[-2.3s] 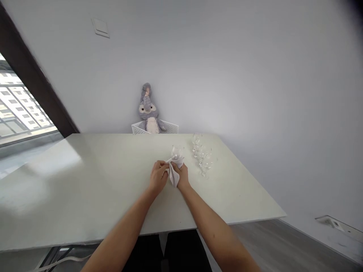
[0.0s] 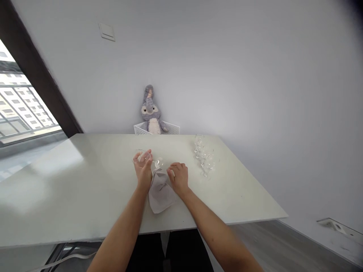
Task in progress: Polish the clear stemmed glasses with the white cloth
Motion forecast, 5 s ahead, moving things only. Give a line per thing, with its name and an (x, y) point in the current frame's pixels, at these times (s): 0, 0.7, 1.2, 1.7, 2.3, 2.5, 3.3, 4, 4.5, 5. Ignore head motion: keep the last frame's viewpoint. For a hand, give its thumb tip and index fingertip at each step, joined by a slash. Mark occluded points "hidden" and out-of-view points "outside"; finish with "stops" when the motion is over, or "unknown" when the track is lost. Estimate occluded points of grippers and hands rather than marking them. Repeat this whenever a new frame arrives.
white cloth: (161, 193) (161, 193) (161, 193) (168, 194) (176, 193) (173, 189) (173, 144) (89, 183) (159, 163) (151, 187)
clear stemmed glass: (146, 159) (206, 175) (217, 174) stops
left hand: (152, 159)/(143, 154) (164, 164)/(165, 157) (163, 163)/(164, 159) (166, 182)/(162, 173) (158, 172)/(154, 165) (142, 188)/(141, 180) (133, 207)/(132, 212) (126, 213)/(128, 218) (126, 211)/(127, 216) (136, 205)/(137, 198)
right hand: (166, 172)/(167, 170) (200, 179)/(199, 177) (212, 181)/(212, 183) (188, 205)/(182, 198) (184, 212)/(184, 209) (178, 200)/(175, 191) (163, 150)/(168, 146) (81, 206)/(85, 186) (151, 177)/(155, 166) (145, 211)/(147, 192)

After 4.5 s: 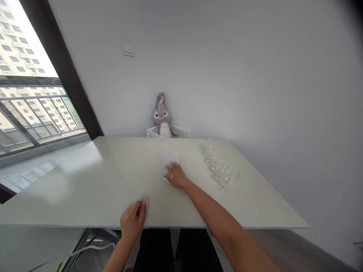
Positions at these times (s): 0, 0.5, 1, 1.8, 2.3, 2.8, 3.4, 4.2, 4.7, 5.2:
white cloth: (171, 164) (164, 187) (189, 215) (197, 210) (191, 209) stops
clear stemmed glass: (229, 178) (229, 178) (229, 178) (206, 173) (182, 168) (154, 163) (147, 154) stops
clear stemmed glass: (220, 168) (220, 168) (220, 168) (220, 168) (218, 167) (176, 159) (144, 159) stops
clear stemmed glass: (214, 160) (214, 160) (214, 160) (214, 160) (214, 160) (214, 160) (214, 160) (204, 161) (194, 160) (168, 167)
clear stemmed glass: (210, 153) (210, 153) (210, 153) (210, 153) (210, 153) (210, 153) (210, 153) (210, 153) (206, 153) (178, 156)
left hand: (144, 204)/(143, 209) (152, 199)/(153, 194) (187, 223)/(190, 209) (195, 221)/(198, 206) (186, 179)/(179, 168) (157, 171)/(156, 167) (148, 167)/(145, 164) (142, 174)/(135, 167) (193, 170)/(187, 161) (170, 175)/(170, 173)
right hand: (164, 176)/(167, 166) (159, 207)/(161, 190) (203, 212)/(193, 210) (206, 186)/(204, 181) (216, 177)/(218, 173) (173, 170)/(174, 164) (176, 168)/(176, 163) (204, 172)/(204, 165) (203, 157)/(205, 155) (174, 163)/(174, 161)

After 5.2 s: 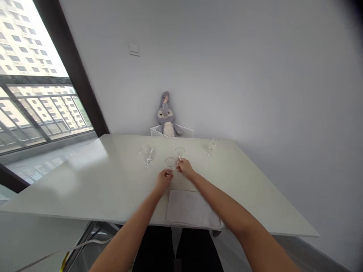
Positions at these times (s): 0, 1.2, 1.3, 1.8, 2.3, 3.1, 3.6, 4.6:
white cloth: (190, 209) (190, 209) (190, 209) (190, 209) (190, 209) (182, 190) (193, 148) (199, 168)
clear stemmed glass: (170, 165) (142, 163) stops
clear stemmed glass: (180, 155) (139, 181) stops
clear stemmed glass: (212, 146) (211, 148) (213, 147) (183, 145) (157, 143) stops
left hand: (172, 174)/(172, 172) (129, 192)/(124, 185) (129, 192)/(125, 184) (144, 188)/(131, 178) (142, 188)/(136, 180) (132, 192)/(128, 186) (133, 192)/(128, 189) (132, 193)/(128, 186)
right hand: (176, 162)/(176, 160) (208, 154)/(212, 150) (210, 152)/(215, 148) (180, 151)/(181, 149) (155, 150)/(156, 146) (182, 204)/(172, 194) (186, 146)/(185, 144) (198, 170)/(192, 165)

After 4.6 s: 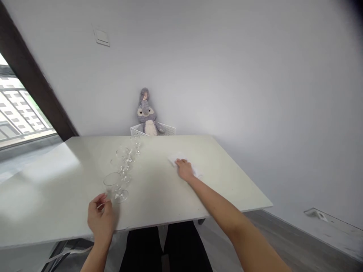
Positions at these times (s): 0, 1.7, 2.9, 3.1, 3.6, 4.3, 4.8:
white cloth: (181, 165) hidden (170, 177) (175, 175) (177, 172) (166, 180) (167, 178)
clear stemmed glass: (115, 185) (163, 161) (164, 162) (165, 160) (166, 158) (164, 164) (166, 163)
left hand: (109, 201)/(104, 194) (157, 159)/(159, 159) (167, 161)/(168, 157) (168, 162)/(168, 154) (169, 162)/(170, 154) (165, 159)/(168, 157) (165, 159)/(169, 157)

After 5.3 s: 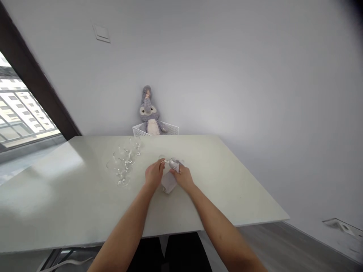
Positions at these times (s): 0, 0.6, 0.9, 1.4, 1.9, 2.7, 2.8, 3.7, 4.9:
white cloth: (170, 178) (188, 160) (168, 166) (185, 170) (171, 179) (169, 191) (169, 191) (169, 191) (178, 170)
clear stemmed glass: (116, 170) (116, 170) (116, 170) (116, 170) (116, 170) (116, 170) (116, 170) (116, 170) (144, 166)
clear stemmed glass: (171, 164) (166, 158) (170, 165) (180, 166) (174, 156) (187, 146) (193, 145) (201, 147) (201, 147)
left hand: (164, 163)/(166, 159) (161, 166)/(161, 162) (167, 170)/(166, 173) (175, 172)/(175, 168) (172, 168)/(173, 168) (170, 167)/(167, 157) (169, 168)/(168, 159) (161, 165)/(161, 159) (136, 167)/(138, 167)
right hand: (171, 171)/(172, 171) (188, 159)/(187, 158) (168, 173)/(165, 164) (192, 155)/(186, 158) (172, 165)/(170, 163) (182, 149)/(183, 154) (189, 148)/(190, 152) (198, 155)/(197, 153) (188, 160)/(183, 163)

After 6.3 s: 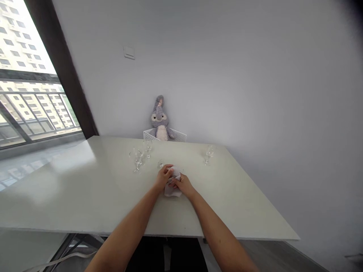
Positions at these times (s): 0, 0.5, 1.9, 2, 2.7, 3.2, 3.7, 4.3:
white cloth: (173, 184) (176, 195) (176, 213) (179, 222) (195, 233) (184, 216) (186, 204) (184, 207)
clear stemmed glass: (167, 170) (171, 173) (171, 190) (171, 189) (182, 195) (182, 192) (184, 188) (183, 181)
left hand: (173, 169)/(173, 167) (176, 174)/(178, 167) (178, 196)/(182, 182) (177, 192)/(181, 180) (173, 203)/(174, 192) (172, 200)/(168, 203) (176, 200)/(174, 192) (182, 193)/(177, 179)
right hand: (171, 179)/(171, 177) (179, 178)/(176, 176) (185, 194)/(180, 193) (179, 201)/(176, 197) (189, 215)/(188, 214) (177, 217)/(171, 202) (194, 183)/(187, 186) (183, 192)/(179, 190)

